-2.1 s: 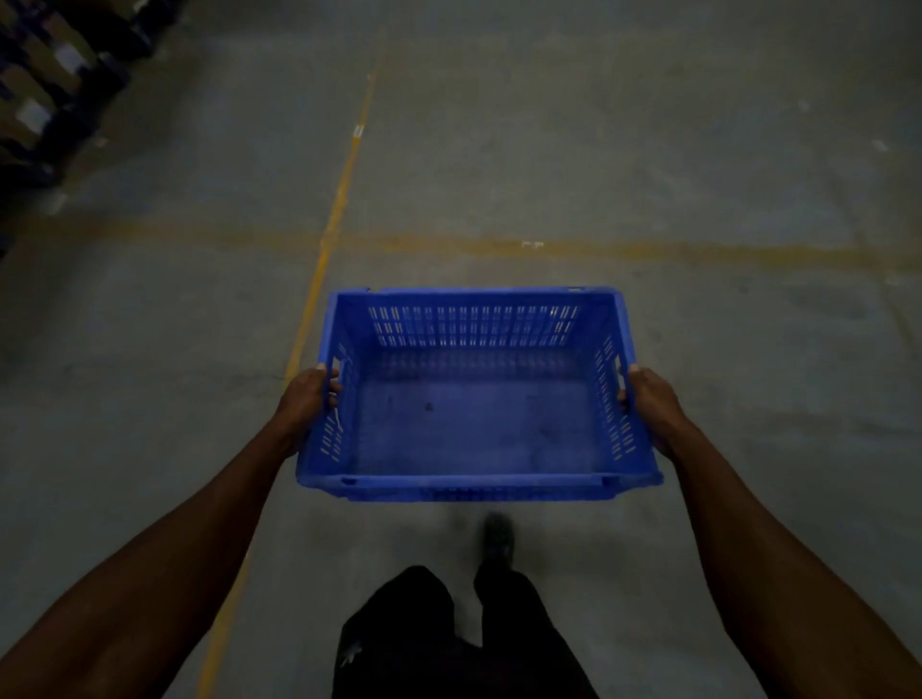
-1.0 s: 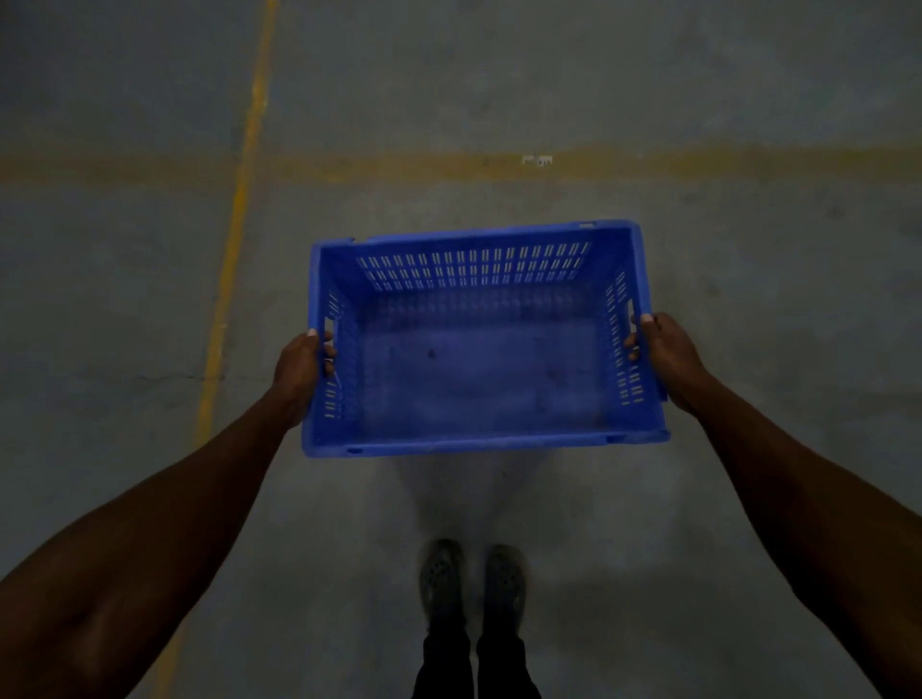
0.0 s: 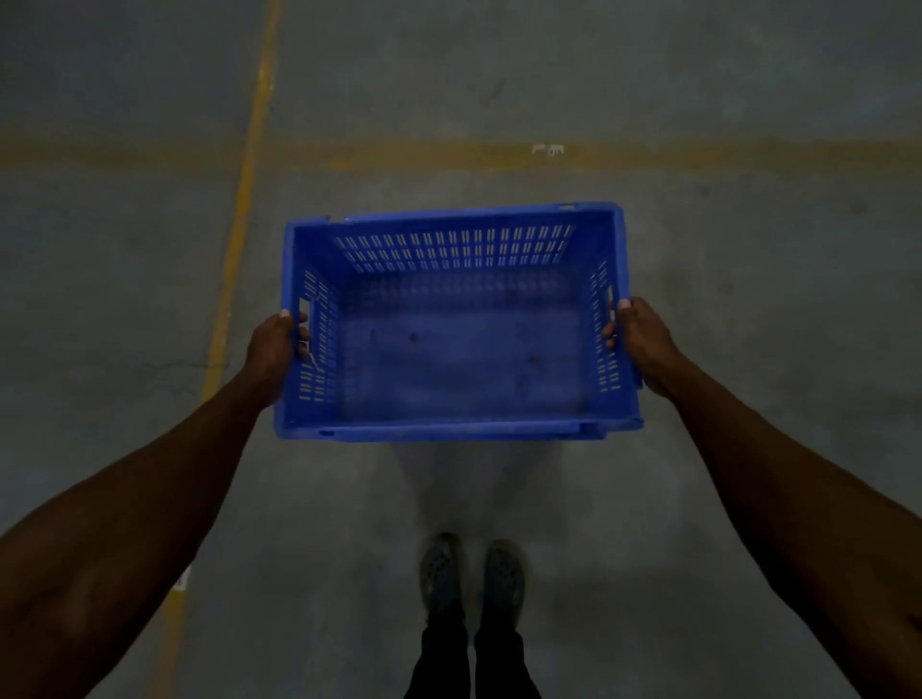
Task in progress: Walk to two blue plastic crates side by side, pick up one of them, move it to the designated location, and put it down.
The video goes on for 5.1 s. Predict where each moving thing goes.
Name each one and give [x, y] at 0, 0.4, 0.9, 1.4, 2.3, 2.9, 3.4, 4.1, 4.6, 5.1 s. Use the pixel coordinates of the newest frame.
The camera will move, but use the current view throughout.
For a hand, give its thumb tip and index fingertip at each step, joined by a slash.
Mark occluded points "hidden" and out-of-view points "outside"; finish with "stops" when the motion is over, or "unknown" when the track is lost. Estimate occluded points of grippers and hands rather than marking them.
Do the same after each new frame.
left hand: [286, 312]/[305, 323] [275, 318]/[294, 327] [281, 317]/[301, 327] [296, 325]/[314, 336] [293, 321]/[309, 333] [282, 328]/[297, 337] [287, 320]/[302, 326] [291, 319]/[310, 329] [297, 318]/[313, 329] [295, 323]/[314, 340]
right hand: [622, 299]/[610, 311] [610, 308]/[596, 318] [621, 298]/[606, 311] [634, 315]/[620, 327] [632, 311]/[619, 322] [618, 310]/[606, 322] [623, 300]/[612, 314] [632, 316]/[619, 328] [640, 327]/[625, 336] [635, 316]/[621, 328]

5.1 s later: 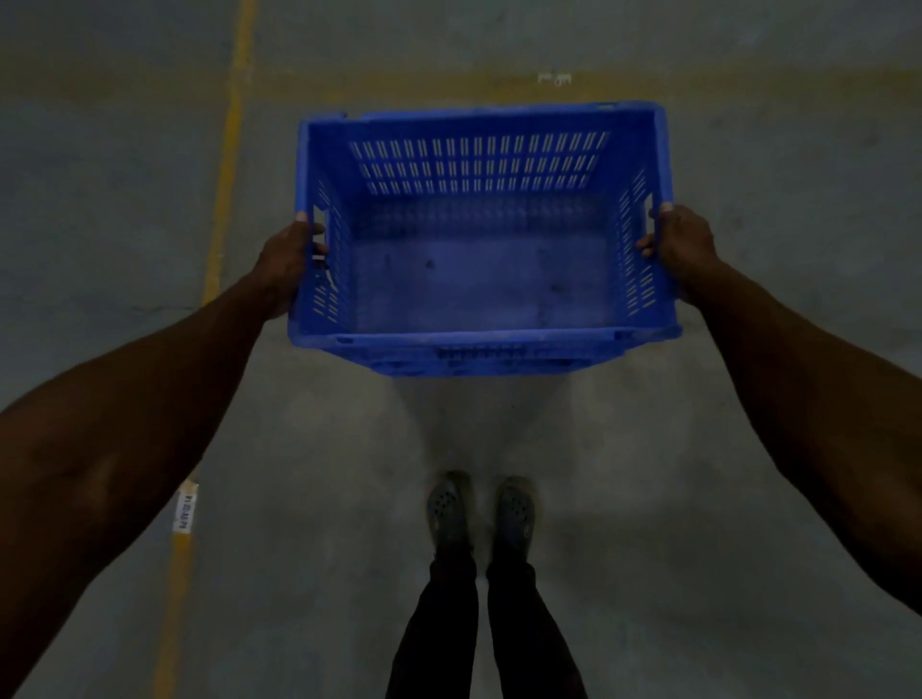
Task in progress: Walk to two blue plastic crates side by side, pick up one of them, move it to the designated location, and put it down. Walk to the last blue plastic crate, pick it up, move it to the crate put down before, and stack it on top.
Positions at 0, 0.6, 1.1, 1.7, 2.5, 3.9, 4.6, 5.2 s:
blue plastic crate with solid bottom: [484, 233] [484, 238] [484, 238] [494, 249] [494, 249] hidden hidden hidden
left hand: [302, 216]/[324, 238] [309, 219]/[326, 241] [303, 219]/[313, 242] [231, 222]/[260, 227] unknown
right hand: [668, 201]/[651, 219] [669, 211]/[650, 228] [669, 209]/[649, 231] [732, 173]/[710, 191] unknown

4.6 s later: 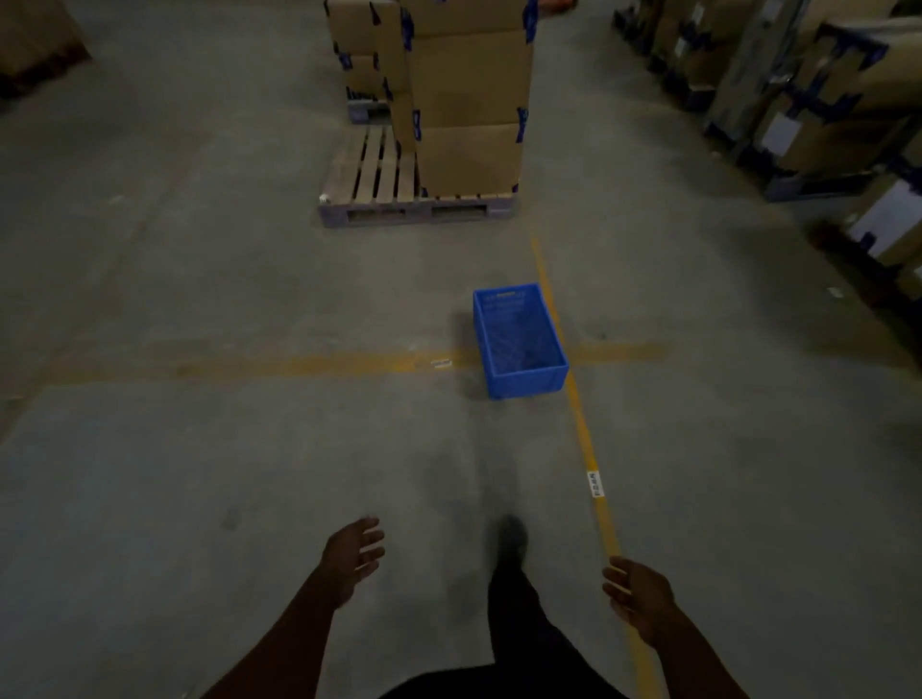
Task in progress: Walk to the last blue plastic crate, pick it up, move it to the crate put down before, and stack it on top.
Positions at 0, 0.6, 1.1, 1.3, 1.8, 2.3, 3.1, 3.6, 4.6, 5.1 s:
blue plastic crate with lattice bottom: [519, 340] [519, 340] [519, 340] [519, 340] [519, 340] [519, 340] [517, 339] [521, 283] [450, 322] [412, 448]
left hand: [371, 523]/[383, 529] [382, 317]/[390, 327] [402, 197]/[406, 205] [429, 176]/[433, 185] [488, 185]/[488, 188] [503, 264]/[499, 266] [517, 280]/[509, 295] [527, 222]/[516, 230] [546, 248]/[528, 259] [555, 397]/[540, 386]
right hand: [620, 566]/[608, 569] [553, 331]/[545, 336] [525, 275]/[519, 279] [520, 266]/[516, 270] [527, 250]/[522, 250] [530, 314]/[522, 316] [540, 365]/[526, 382] [540, 299]/[524, 320] [374, 356]/[360, 352] [253, 508]/[269, 487]

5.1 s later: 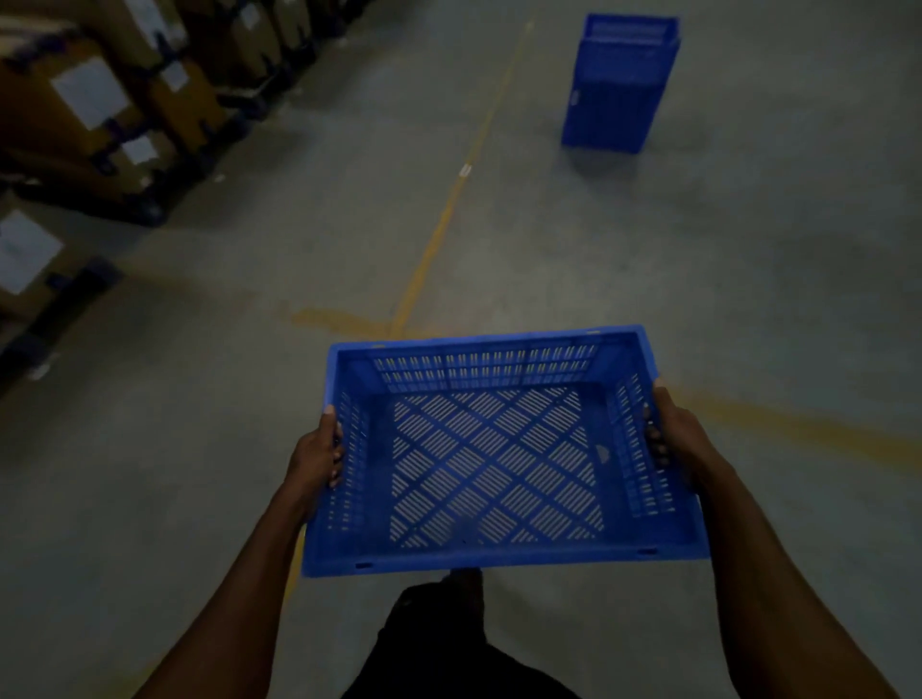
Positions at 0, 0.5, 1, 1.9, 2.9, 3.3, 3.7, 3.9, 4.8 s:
blue plastic crate with lattice bottom: [498, 453] [583, 269] [648, 144] [668, 18] outside outside outside outside outside
left hand: [336, 405]/[339, 443] [472, 191]/[465, 222] [553, 82]/[546, 111] outside outside outside outside outside outside
right hand: [654, 379]/[647, 422] [726, 224]/[715, 263] [775, 89]/[762, 126] outside/[751, 5] outside outside outside outside outside

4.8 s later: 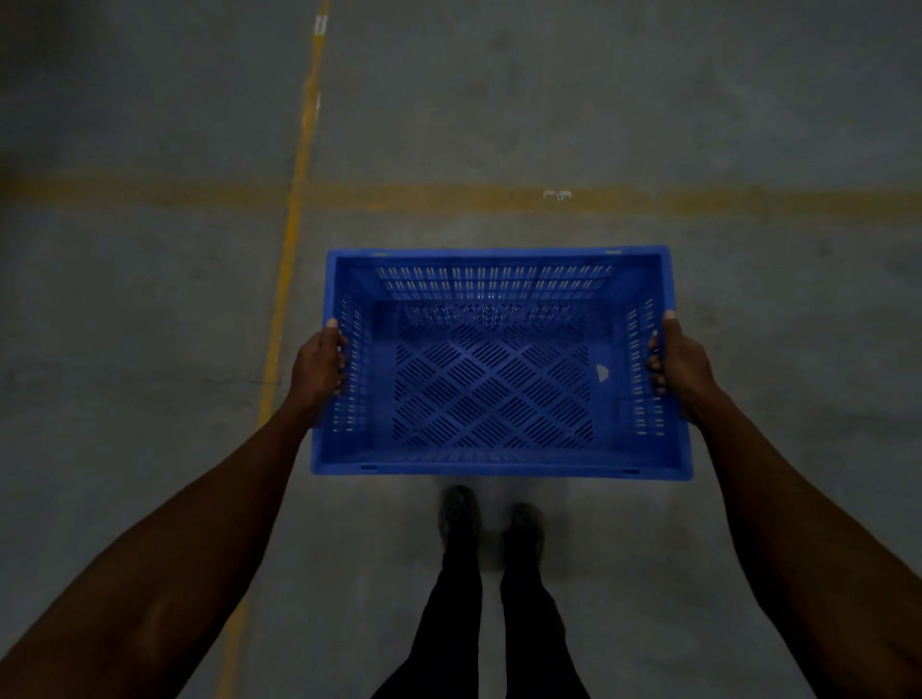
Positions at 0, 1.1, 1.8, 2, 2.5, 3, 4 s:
blue plastic crate with lattice bottom: [500, 363] [509, 367] [499, 373] [503, 369] [507, 374] [508, 378] [508, 386]
left hand: [333, 319]/[345, 348] [343, 320]/[354, 351] [335, 328]/[348, 358] [340, 325]/[351, 352] [332, 388]/[339, 393] [332, 395]/[350, 401] [336, 398]/[353, 403]
right hand: [669, 309]/[652, 351] [675, 316]/[657, 360] [679, 345]/[663, 367] [679, 347]/[657, 368] [680, 349]/[680, 347] [680, 376]/[685, 351] [683, 388]/[678, 365]

